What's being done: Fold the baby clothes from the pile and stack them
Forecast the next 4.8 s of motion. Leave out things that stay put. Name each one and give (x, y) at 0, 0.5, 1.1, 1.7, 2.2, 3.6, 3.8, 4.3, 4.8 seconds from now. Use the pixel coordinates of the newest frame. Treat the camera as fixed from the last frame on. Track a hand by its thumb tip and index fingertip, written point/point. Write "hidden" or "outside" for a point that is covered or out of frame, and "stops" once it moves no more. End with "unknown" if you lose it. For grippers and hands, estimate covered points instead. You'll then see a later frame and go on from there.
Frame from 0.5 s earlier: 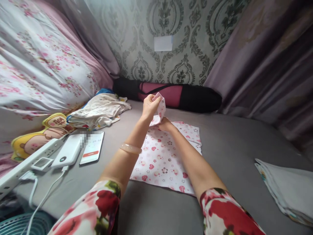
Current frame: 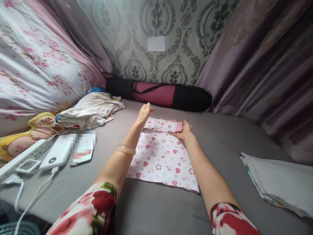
left hand: (150, 104)/(153, 105) (147, 124)/(149, 118) (148, 123)/(147, 119) (161, 129)/(160, 122) (158, 128)/(157, 121) (153, 125)/(151, 119) (158, 127)/(158, 121) (165, 129)/(166, 122) (166, 128)/(165, 121)
right hand: (182, 119)/(174, 121) (179, 126)/(178, 122) (185, 129)/(186, 125) (162, 131)/(161, 124) (166, 130)/(166, 124) (179, 127)/(182, 123) (179, 127)/(181, 122) (169, 129)/(168, 123) (169, 127)/(171, 121)

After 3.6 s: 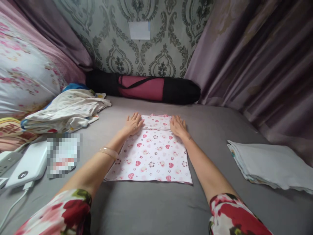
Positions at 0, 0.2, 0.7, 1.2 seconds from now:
left hand: (143, 121)/(141, 115) (149, 123)/(149, 117) (156, 124)/(157, 118) (157, 123)/(156, 117)
right hand: (171, 121)/(173, 117) (170, 121)/(172, 116) (160, 124)/(159, 118) (161, 122)/(162, 116)

